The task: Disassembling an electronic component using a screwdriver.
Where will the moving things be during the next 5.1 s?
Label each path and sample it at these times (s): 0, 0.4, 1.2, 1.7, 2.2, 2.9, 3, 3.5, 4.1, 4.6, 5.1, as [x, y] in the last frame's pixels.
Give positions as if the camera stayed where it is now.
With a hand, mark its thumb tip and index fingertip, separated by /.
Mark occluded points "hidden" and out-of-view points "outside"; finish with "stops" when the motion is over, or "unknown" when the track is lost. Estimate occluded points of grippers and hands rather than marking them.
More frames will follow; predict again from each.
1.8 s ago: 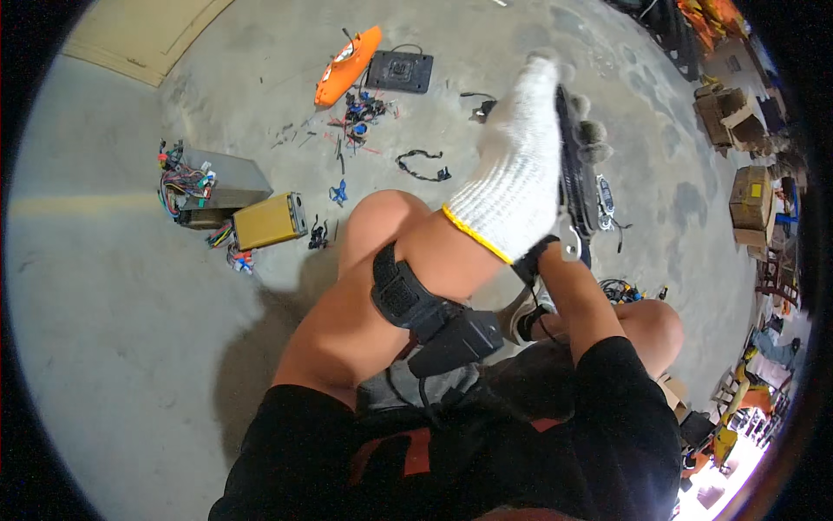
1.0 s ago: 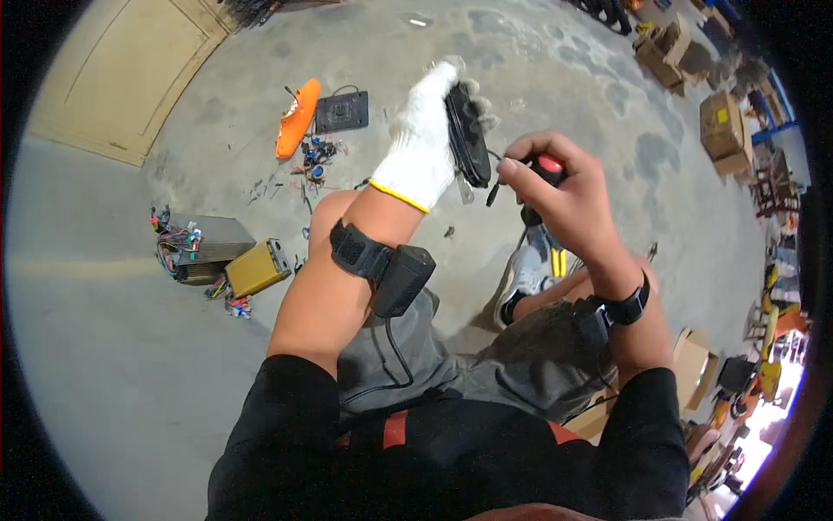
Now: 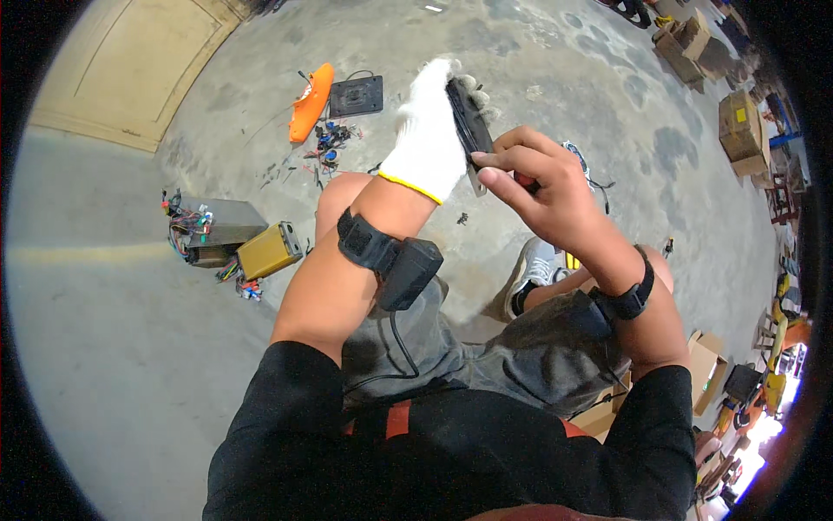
black electronic module with cable: [470, 125] [467, 126] [481, 136] [464, 128] [468, 128] [459, 139] [459, 139] [459, 143] [459, 143] [452, 143] [449, 141]
screwdriver with black and red handle: [525, 178] [535, 172] [570, 115] [585, 102] [579, 110] [559, 112] [561, 116] [563, 129] [559, 138] stops
left hand: [444, 63]/[462, 73] [437, 59]/[458, 69] [456, 68]/[473, 78] [436, 59]/[446, 68] [440, 60]/[458, 68] [434, 66]/[447, 79] [436, 66]/[449, 78] [441, 66]/[449, 76] [446, 71]/[454, 83] [435, 68]/[445, 79] [434, 66]/[442, 78]
right hand: [484, 179]/[485, 163] [499, 159]/[490, 146] [662, 79]/[643, 67] [632, 85]/[657, 54] [627, 89]/[652, 56] [645, 85]/[625, 51] [635, 84]/[617, 67] [625, 90]/[609, 95] [618, 97]/[603, 103] [616, 99]/[602, 113] [618, 100]/[600, 114]

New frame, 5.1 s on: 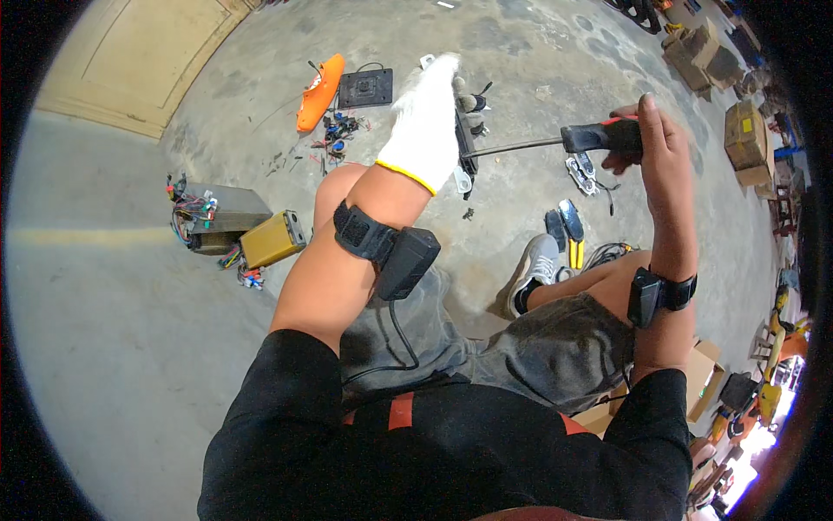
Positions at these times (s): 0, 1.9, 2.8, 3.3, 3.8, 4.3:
screwdriver with black and red handle: [565, 138] [564, 127] [552, 133] [550, 139] [549, 146] [563, 135]
right hand: [630, 102]/[612, 115] [622, 108]/[614, 87] [613, 97]/[604, 106] [609, 105]/[602, 120] [606, 121]/[602, 117] [627, 127]/[619, 80]

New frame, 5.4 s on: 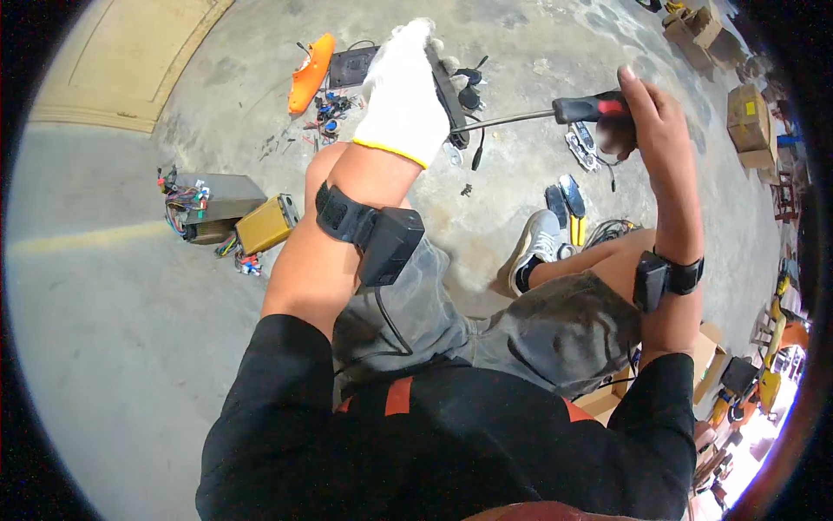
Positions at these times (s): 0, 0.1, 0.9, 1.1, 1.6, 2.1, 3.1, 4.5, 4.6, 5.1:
black electronic module with cable: [448, 99] [443, 96] [441, 101] [443, 102] [435, 99] [439, 97] [433, 94] [429, 99] [428, 97] [439, 100]
left hand: [419, 27]/[426, 38] [416, 25]/[423, 36] [411, 28]/[417, 38] [418, 31]/[425, 42] [409, 28]/[419, 40] [415, 28]/[422, 41] [400, 26]/[408, 37] [402, 29]/[407, 39] [403, 30]/[410, 40] [410, 28]/[418, 41]
right hand: [621, 82]/[610, 91] [625, 79]/[612, 68] [631, 106]/[620, 69] [617, 83]/[608, 95] [613, 102]/[609, 103] [628, 92]/[614, 74] [633, 101]/[623, 55] [613, 92]/[604, 88] [613, 84]/[603, 92] [625, 116]/[617, 72]

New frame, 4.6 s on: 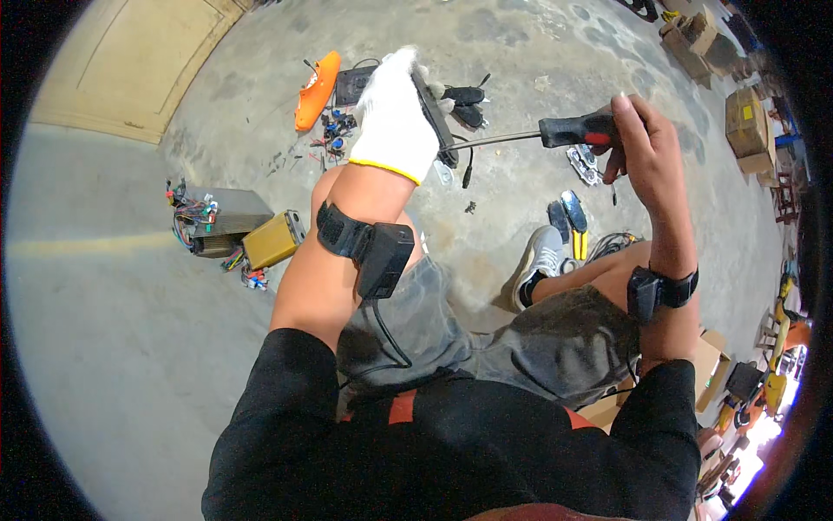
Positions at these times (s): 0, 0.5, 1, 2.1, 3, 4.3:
left hand: [410, 53]/[417, 63] [418, 51]/[425, 63] [416, 50]/[425, 63] [428, 54]/[436, 68] stops
right hand: [611, 104]/[602, 111] [622, 136]/[615, 92] [630, 129]/[619, 63] [613, 109]/[601, 116] [604, 103]/[599, 104] [629, 141]/[634, 58]

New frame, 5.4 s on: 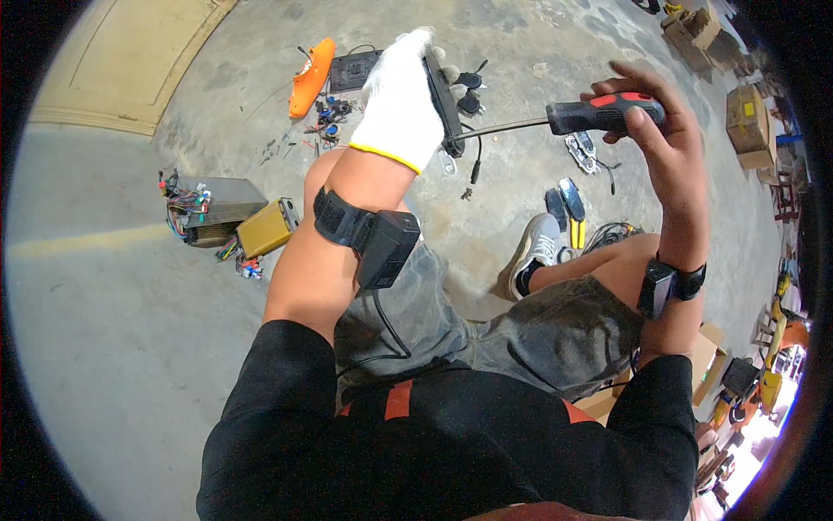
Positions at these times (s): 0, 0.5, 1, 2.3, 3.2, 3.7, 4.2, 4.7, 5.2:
right hand: [625, 107]/[610, 64] [640, 121]/[645, 54] [611, 99]/[613, 87] [625, 106]/[618, 78] [606, 96]/[607, 106] [621, 120]/[616, 75] [610, 92]/[608, 95] [617, 128]/[615, 86] [616, 95]/[614, 61]

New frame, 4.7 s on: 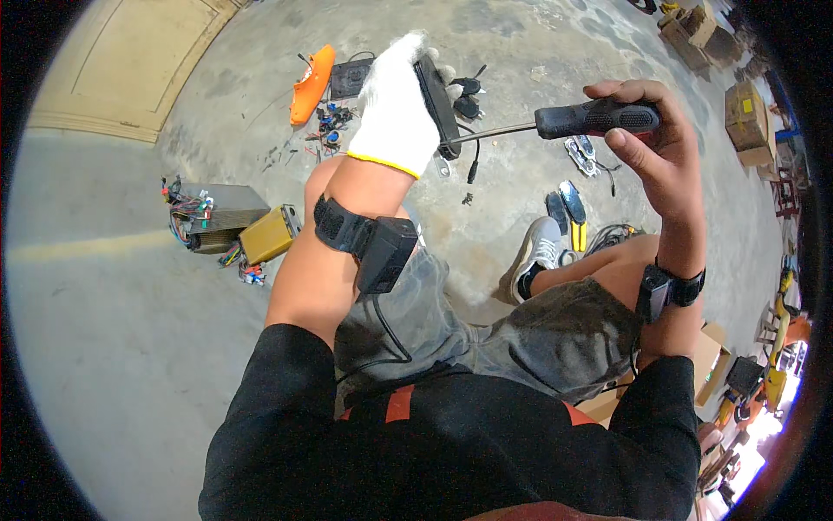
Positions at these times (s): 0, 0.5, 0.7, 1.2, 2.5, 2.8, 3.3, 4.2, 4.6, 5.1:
right hand: [611, 130]/[609, 87] [610, 97]/[608, 62] [624, 124]/[622, 60] [603, 109]/[606, 104] [605, 129]/[600, 89] [592, 96]/[596, 102] [599, 120]/[599, 88] [598, 96]/[599, 99] [599, 135]/[596, 99] [592, 102]/[591, 85]

